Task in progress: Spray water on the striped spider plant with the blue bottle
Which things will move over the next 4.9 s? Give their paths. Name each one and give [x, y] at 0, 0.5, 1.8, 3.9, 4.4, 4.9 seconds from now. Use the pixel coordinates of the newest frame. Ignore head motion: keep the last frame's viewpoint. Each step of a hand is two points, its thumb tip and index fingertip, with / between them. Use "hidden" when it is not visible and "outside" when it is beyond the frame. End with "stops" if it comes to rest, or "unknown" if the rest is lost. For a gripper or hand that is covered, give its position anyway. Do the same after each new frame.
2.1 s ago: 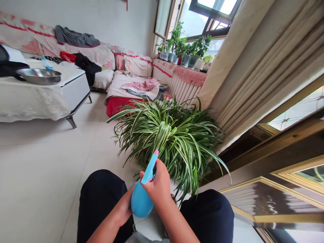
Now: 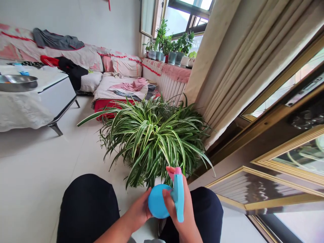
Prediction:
blue spray bottle with pink nozzle: [163, 200] [184, 207] [199, 214] [137, 200] [136, 199] [124, 191]
left hand: [153, 187]/[164, 191] [166, 196]/[179, 202] [180, 203]/[190, 212] [131, 188]/[143, 198] [129, 188]/[140, 200] [119, 184]/[125, 197]
right hand: [166, 188]/[170, 169] [190, 188]/[190, 169] [206, 197]/[201, 186] [137, 183]/[141, 162] [135, 180]/[141, 160] [120, 169]/[122, 158]

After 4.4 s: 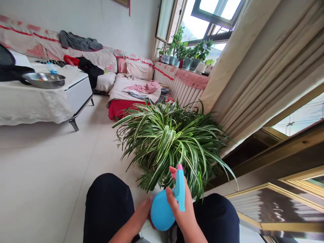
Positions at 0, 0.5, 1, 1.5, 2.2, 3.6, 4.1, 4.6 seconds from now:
blue spray bottle with pink nozzle: [166, 206] [155, 197] [155, 193] [176, 209] [205, 221] [206, 225] [213, 228] [193, 220]
left hand: [154, 193]/[163, 206] [145, 187]/[149, 201] [143, 180]/[143, 194] [160, 191]/[159, 209] [185, 201]/[183, 223] [186, 204]/[182, 228] unknown
right hand: [169, 187]/[173, 168] [155, 175]/[156, 163] [158, 175]/[163, 160] [183, 191]/[185, 173] [216, 202]/[219, 182] [217, 207]/[216, 193] [213, 209]/[210, 202] [201, 203]/[203, 182]

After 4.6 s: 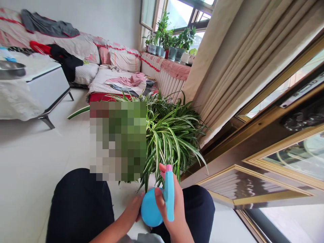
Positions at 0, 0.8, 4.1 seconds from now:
blue spray bottle with pink nozzle: [155, 205] [147, 204] [104, 174]
left hand: [144, 189]/[142, 213] [137, 190]/[136, 209] unknown
right hand: [158, 188]/[162, 167] [149, 190]/[150, 174] [102, 164]/[112, 158]

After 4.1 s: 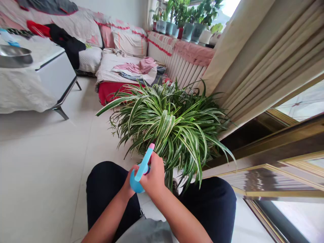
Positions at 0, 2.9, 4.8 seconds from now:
blue spray bottle with pink nozzle: [140, 176] [200, 211] [245, 178]
right hand: [137, 165]/[144, 158] [211, 203]/[212, 182] [254, 162]/[254, 154]

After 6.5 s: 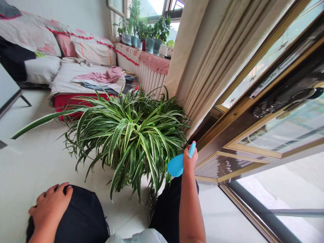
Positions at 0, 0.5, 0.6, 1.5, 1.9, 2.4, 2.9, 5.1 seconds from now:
blue spray bottle with pink nozzle: [179, 163] [174, 188] [156, 195] [142, 177] [143, 177] [116, 218] [115, 218] [153, 202]
left hand: [71, 186]/[68, 183] [68, 185]/[68, 183] [67, 185]/[68, 184] [62, 190]/[64, 186] [62, 190]/[63, 187] [89, 227]/[97, 185] unknown
right hand: [187, 148]/[187, 146] [176, 184]/[192, 169] [159, 188]/[165, 174] [150, 151]/[150, 146] [149, 155]/[148, 152] [111, 205]/[118, 180] [110, 240]/[129, 185] [156, 197]/[149, 200]

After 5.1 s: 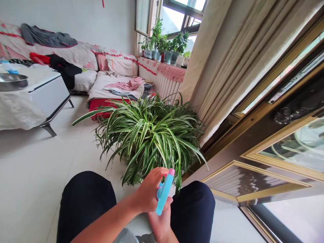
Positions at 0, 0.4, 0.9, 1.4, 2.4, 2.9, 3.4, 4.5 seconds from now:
blue spray bottle with pink nozzle: [162, 193] [163, 194] [165, 196] [166, 207] [161, 220] [143, 215] [136, 212] [128, 208]
left hand: [168, 197]/[172, 175] [170, 191]/[170, 175] [172, 193]/[174, 176] [178, 199]/[179, 181] [168, 203]/[168, 188] [143, 193]/[143, 192] [129, 189]/[131, 182] [140, 206]/[142, 186]
right hand: [165, 191]/[158, 192] [165, 191]/[159, 188] [168, 196]/[162, 189] [170, 205]/[164, 200] [163, 214]/[157, 214] [152, 207]/[146, 211] [147, 206]/[142, 208] unknown

